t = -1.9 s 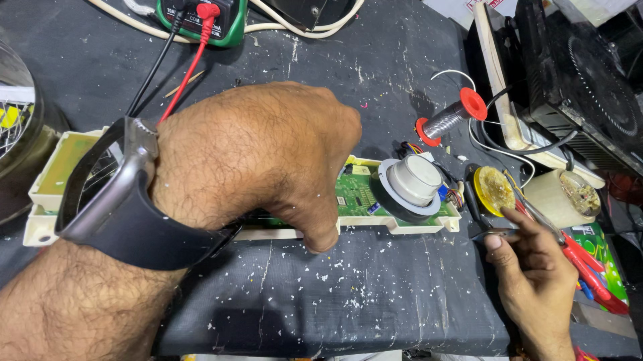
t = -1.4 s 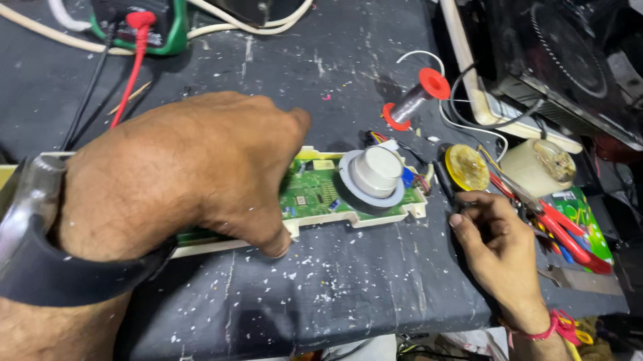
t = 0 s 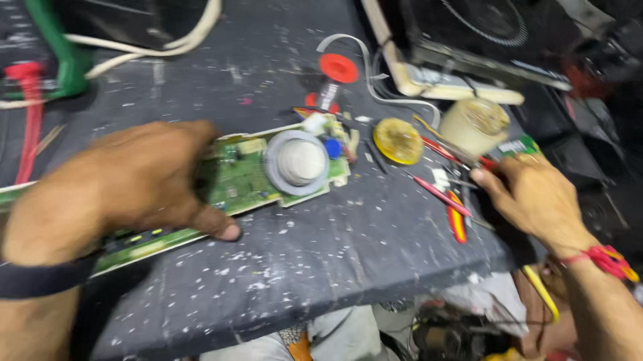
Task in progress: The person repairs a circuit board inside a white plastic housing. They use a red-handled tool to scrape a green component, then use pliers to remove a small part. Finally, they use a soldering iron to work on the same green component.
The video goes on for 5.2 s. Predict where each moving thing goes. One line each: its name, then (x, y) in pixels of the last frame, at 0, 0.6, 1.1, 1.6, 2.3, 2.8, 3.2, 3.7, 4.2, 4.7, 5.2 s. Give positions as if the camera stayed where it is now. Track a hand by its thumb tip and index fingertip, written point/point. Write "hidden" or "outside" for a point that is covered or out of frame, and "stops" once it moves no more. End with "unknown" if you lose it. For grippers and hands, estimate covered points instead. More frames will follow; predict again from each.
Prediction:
circuit board in white plastic housing: (171, 201) (85, 196) (69, 194) (67, 199) (81, 197) (84, 196) (83, 195) (73, 199) (80, 203) (72, 195) (63, 194)
red-handled needle-nose pliers: (480, 162) (452, 190) (274, 221) (253, 196) (245, 200) (244, 199) (239, 196) (246, 197) (241, 213) (227, 209) (221, 206)
left hand: (214, 239)/(194, 167) (152, 183)/(138, 155) (139, 173)/(129, 153) (146, 160)/(143, 155) (173, 169)/(158, 163) (169, 168)/(160, 162) (158, 166)/(164, 158) (155, 166)/(161, 165) (152, 166)/(160, 161) (145, 163)/(144, 151) (133, 172)/(122, 154)
right hand: (478, 177)/(498, 174) (522, 180)/(491, 191) (309, 276)/(300, 266) (265, 232)/(267, 234) (259, 237)/(260, 240) (258, 234)/(256, 237) (258, 192)/(246, 212) (255, 242)/(244, 222) (239, 257)/(236, 230) (232, 260)/(225, 229) (223, 257)/(216, 225)

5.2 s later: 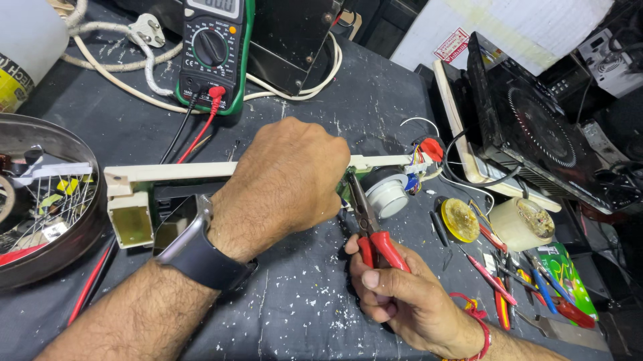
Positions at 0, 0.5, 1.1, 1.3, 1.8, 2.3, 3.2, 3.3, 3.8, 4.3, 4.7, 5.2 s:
circuit board in white plastic housing: (269, 189) (265, 189) (263, 189) (263, 191) (264, 191) (266, 221) (262, 219) (263, 219) (262, 222) stops
red-handled needle-nose pliers: (372, 236) (364, 233) (379, 230) (388, 229) (422, 252) (413, 234) (391, 202) (392, 200) (397, 190) (391, 180) (392, 178) (394, 192)
left hand: (321, 189)/(319, 174) (320, 185)/(315, 171) (317, 186)/(319, 180) (322, 187)/(322, 181) (329, 190)/(317, 168) (332, 233)/(321, 198) (334, 227)/(319, 200) (334, 226)/(318, 200) (335, 228)/(314, 198) (334, 230)/(311, 206) (334, 231)/(311, 209) (333, 229)/(322, 202)
right hand: (370, 277)/(350, 248) (357, 273)/(341, 249) (386, 274)/(361, 249) (401, 271)/(370, 250) (433, 311)/(408, 242) (441, 259)/(412, 200) (420, 205)/(405, 160) (420, 202)/(412, 166) (426, 184)/(409, 159) (416, 173)/(392, 152) (412, 167)/(390, 151) (413, 185)/(404, 163)

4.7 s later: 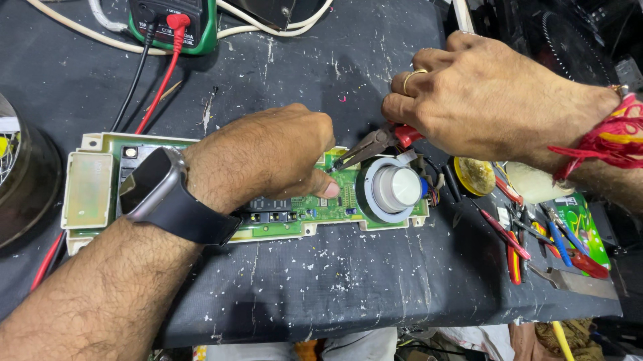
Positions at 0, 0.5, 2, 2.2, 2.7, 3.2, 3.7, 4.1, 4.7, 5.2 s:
circuit board in white plastic housing: (247, 193) (248, 192) (249, 192) (253, 190) (285, 187) (295, 187) (372, 165) (473, 123) (468, 142) (487, 140)
red-handled needle-nose pliers: (400, 136) (401, 152) (441, 140) (442, 143) (440, 152) (453, 160) (482, 178) stops
left hand: (329, 199)/(303, 173) (328, 196)/(316, 165) (326, 186)/(313, 165) (323, 181)/(313, 155) (331, 177)/(329, 162) (317, 179)/(329, 159) (380, 145)/(375, 133) (444, 81)/(450, 61) (436, 110)/(457, 72) (439, 110)/(462, 78)
right hand: (424, 123)/(399, 103) (425, 144)/(415, 118) (433, 172)/(449, 146) (431, 177)/(437, 156) (433, 171)/(460, 133) (443, 178)/(477, 150) (481, 248)/(546, 119) (611, 152)/outside outside outside

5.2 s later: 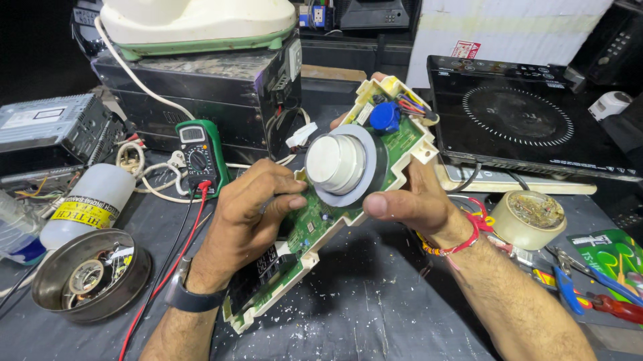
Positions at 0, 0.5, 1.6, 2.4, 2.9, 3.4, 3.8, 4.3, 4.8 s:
circuit board in white plastic housing: (316, 216) (316, 213) (334, 231) (330, 235) (313, 250) (285, 267) (286, 267) (265, 267) (269, 254)
left hand: (305, 202)/(301, 187) (294, 198)/(299, 188) (319, 198)/(329, 182) (310, 219)/(321, 197) (319, 223)/(324, 217) (302, 240)/(301, 232) (292, 212)/(303, 223) (302, 241)/(289, 229) (304, 235)/(301, 243)
right hand: (366, 200)/(370, 81) (367, 208)/(352, 103) (402, 148)/(351, 147) (390, 147)/(350, 147) (337, 153)/(359, 135) (324, 190)/(348, 167) (338, 193)/(355, 169) (357, 211)/(373, 177) (536, 264)/(541, 258)

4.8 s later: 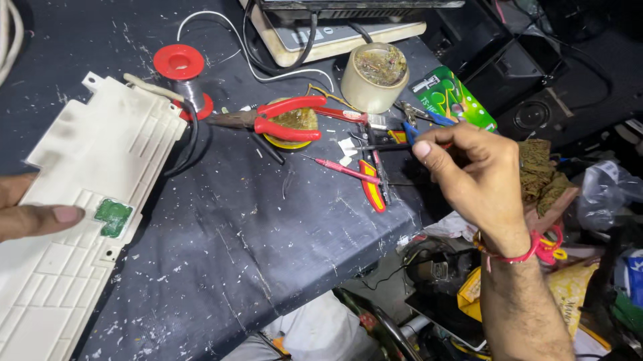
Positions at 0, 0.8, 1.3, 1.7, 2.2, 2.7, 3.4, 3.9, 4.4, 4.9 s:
circuit board in white plastic housing: (65, 236) (111, 233) (121, 253) (101, 266) (94, 275) (101, 261) (103, 263) (103, 272) (116, 271) (110, 273)
red-handled needle-nose pliers: (261, 119) (280, 116) (280, 74) (270, 66) stops
slim pink-red scraping tool: (344, 169) (336, 89) (341, 51) (396, 111) (353, 87) (325, 86) (324, 85) (282, 138) (213, 170) (227, 170)
left hand: (118, 187)/(127, 197) (99, 173)/(114, 192) (119, 178)/(139, 198) (97, 175)/(134, 184) (112, 216)/(108, 203) (113, 245)/(135, 237) (128, 236)/(147, 234) (125, 202)/(148, 194) (140, 191)/(143, 178) (139, 190)/(145, 177)
right hand: (414, 143)/(418, 134) (335, 149)/(335, 117) (323, 103)/(340, 76) (408, 115)/(397, 127) (364, 85)/(359, 81) (311, 97)/(321, 89) (317, 90)/(321, 86) (293, 142)/(292, 136) (225, 174)/(218, 162) (238, 175)/(230, 164)

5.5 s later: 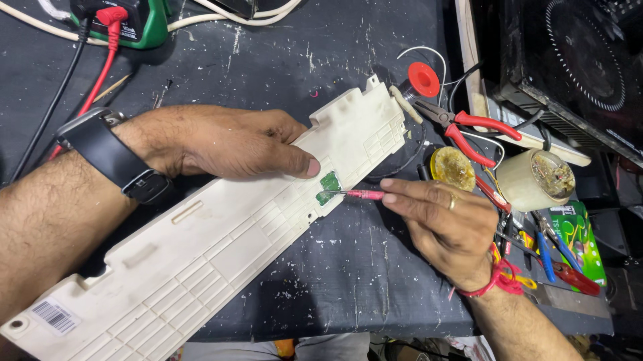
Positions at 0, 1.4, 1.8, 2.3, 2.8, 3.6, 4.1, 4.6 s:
circuit board in white plastic housing: (243, 219) (240, 219) (239, 216) (235, 213) (247, 215) (259, 188) (226, 211) (254, 195)
slim pink-red scraping tool: (377, 196) (368, 219) (382, 207) (379, 209) (368, 213) (441, 229) stops
yellow-handled soldering iron: hidden hidden hidden (553, 357) (553, 357) (553, 357) (538, 347) outside
left hand: (321, 165)/(298, 151) (319, 166)/(303, 148) (320, 162)/(299, 147) (318, 166)/(297, 153) (328, 166)/(302, 147) (307, 174)/(301, 171) (309, 170)/(290, 179) (314, 168)/(301, 162)
right hand: (400, 204)/(390, 197) (382, 242)/(368, 229) (399, 240)/(372, 220) (402, 239)/(400, 224) (389, 244)/(384, 228) (521, 357)/(521, 342) (552, 346)/(528, 331) outside

